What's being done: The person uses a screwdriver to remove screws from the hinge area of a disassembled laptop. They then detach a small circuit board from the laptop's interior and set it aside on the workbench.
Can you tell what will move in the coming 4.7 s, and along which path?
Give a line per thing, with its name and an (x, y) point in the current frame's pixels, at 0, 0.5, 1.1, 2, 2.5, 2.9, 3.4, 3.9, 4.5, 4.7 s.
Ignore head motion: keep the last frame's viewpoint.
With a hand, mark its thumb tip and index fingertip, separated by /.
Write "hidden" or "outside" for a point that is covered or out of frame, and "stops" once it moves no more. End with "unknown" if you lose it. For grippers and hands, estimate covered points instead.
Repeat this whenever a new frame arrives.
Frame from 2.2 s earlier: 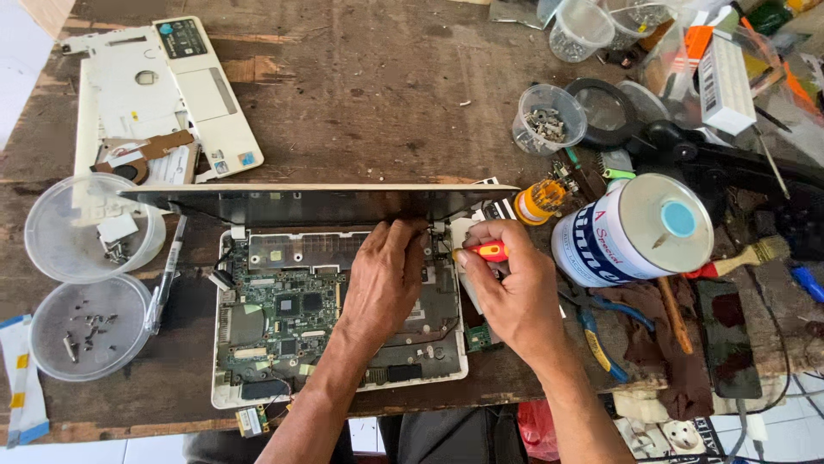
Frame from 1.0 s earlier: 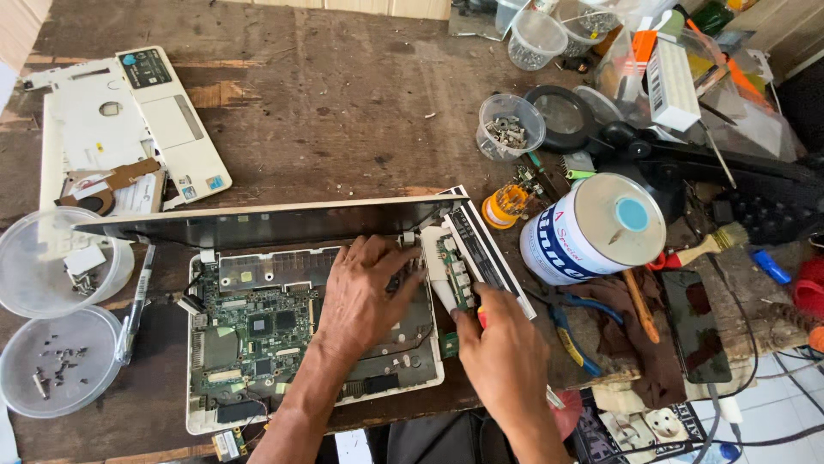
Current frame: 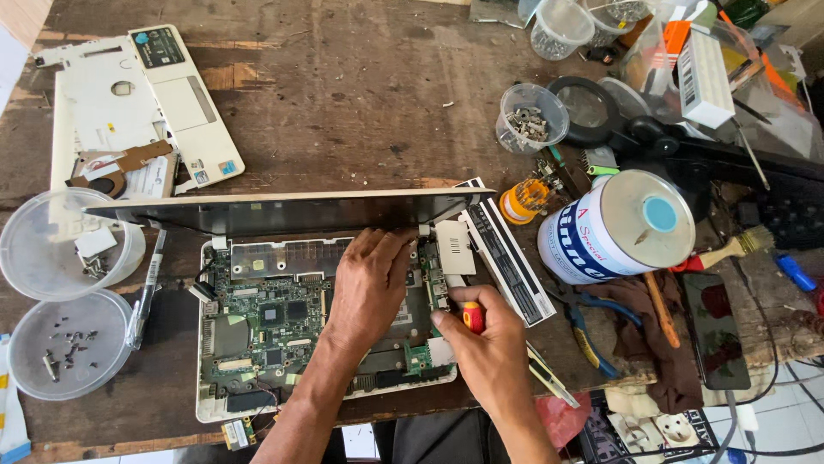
left hand: (410, 246)/(416, 234) (413, 247)/(419, 231) (418, 251)/(423, 241) (416, 256)/(423, 233) (410, 257)/(423, 231) (417, 254)/(429, 237) (409, 257)/(435, 245) (425, 265)/(439, 242) (434, 277)/(441, 265) (413, 265)/(424, 231)

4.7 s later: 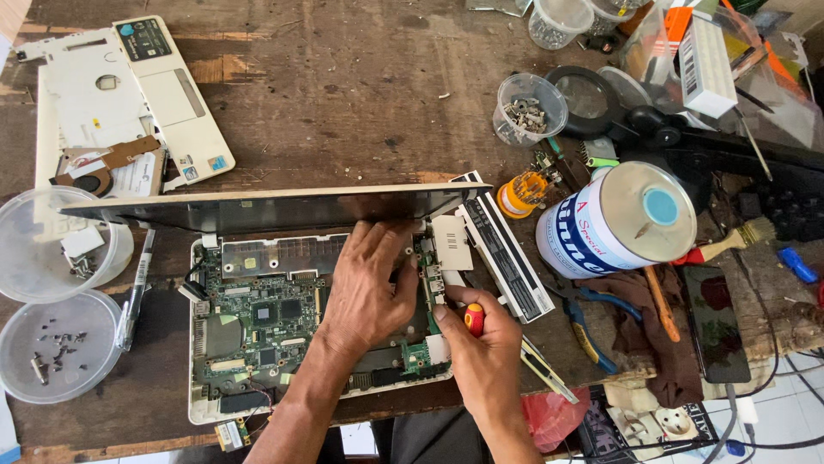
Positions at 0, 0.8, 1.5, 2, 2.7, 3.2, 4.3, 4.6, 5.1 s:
red and yellow screwdriver: (474, 320) (471, 312) (483, 313) (489, 310) (488, 312) (480, 315) (476, 313) (479, 314) (486, 312)
right hand: (436, 310)/(441, 297) (431, 300)/(437, 292) (444, 298)/(447, 286) (449, 298)/(453, 284) (447, 298)/(451, 287) (438, 301)/(446, 286) (436, 300)/(441, 288) (437, 299)/(442, 287) (446, 300)/(450, 286)

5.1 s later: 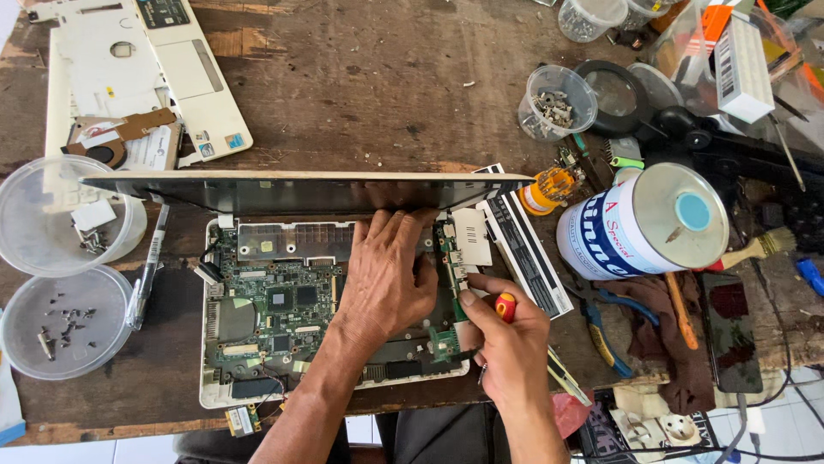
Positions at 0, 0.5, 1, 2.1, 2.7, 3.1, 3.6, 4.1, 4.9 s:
red and yellow screwdriver: (505, 309) (522, 311) (549, 336) (480, 326) (482, 267) (492, 259) (485, 254) (492, 254) (492, 247)
small green circuit board with ports: (456, 280) (470, 287) (498, 299) (438, 294) (439, 289) (439, 279) stops
left hand: (424, 261)/(434, 217) (423, 267)/(433, 216) (435, 257)/(444, 234) (437, 252)/(435, 226) (439, 265)/(441, 216) (426, 265)/(421, 225) (427, 265)/(421, 227) (428, 266)/(422, 228) (430, 264)/(429, 232)
right hand: (464, 295)/(468, 280) (482, 296)/(487, 280) (518, 313)/(518, 299) (444, 318)/(448, 295) (453, 255)/(450, 242) (449, 258)/(446, 232) (443, 255)/(444, 242) (454, 251)/(451, 244) (451, 252)/(452, 247)

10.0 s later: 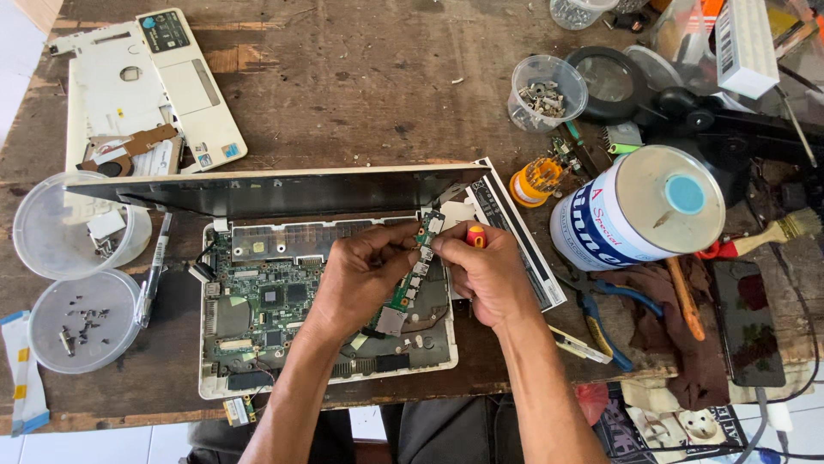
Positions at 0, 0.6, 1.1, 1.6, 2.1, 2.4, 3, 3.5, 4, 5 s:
small green circuit board with ports: (415, 271) (418, 271) (428, 241) (428, 230) (431, 237) (427, 239) (415, 271) (411, 274) (423, 274) (413, 277)
left hand: (416, 251)/(419, 231) (417, 256)/(423, 230) (420, 259)/(428, 235) (429, 261)/(439, 243) (421, 257)/(430, 232) (416, 253)/(424, 230) (412, 255)/(419, 230) (410, 258)/(423, 231) (421, 257)/(423, 231) (414, 261)/(430, 238)

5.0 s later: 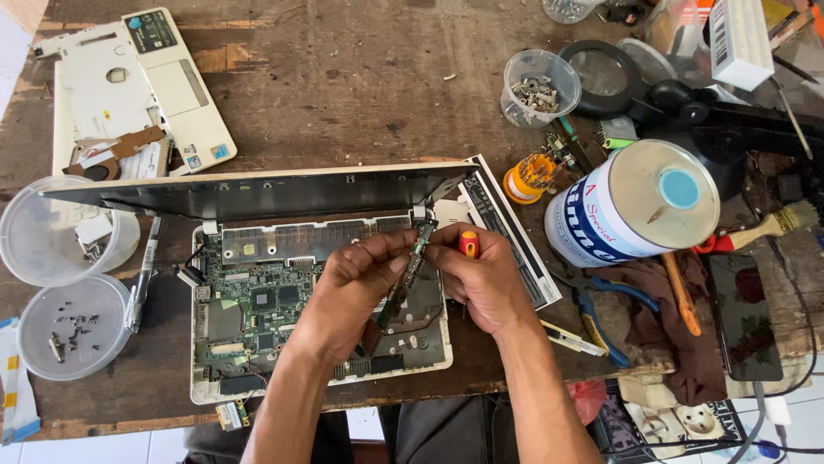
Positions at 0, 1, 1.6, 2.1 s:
red and yellow screwdriver: (469, 246) (500, 245) (489, 241) (484, 242)
small green circuit board with ports: (406, 277) (457, 272) (454, 280) (446, 278)
left hand: (406, 262)/(422, 237) (410, 252)/(416, 230) (417, 253)/(428, 238) (416, 245)/(416, 239)
right hand: (425, 254)/(426, 247) (467, 237)/(464, 228) (446, 239)/(452, 241) (436, 240)/(442, 240)

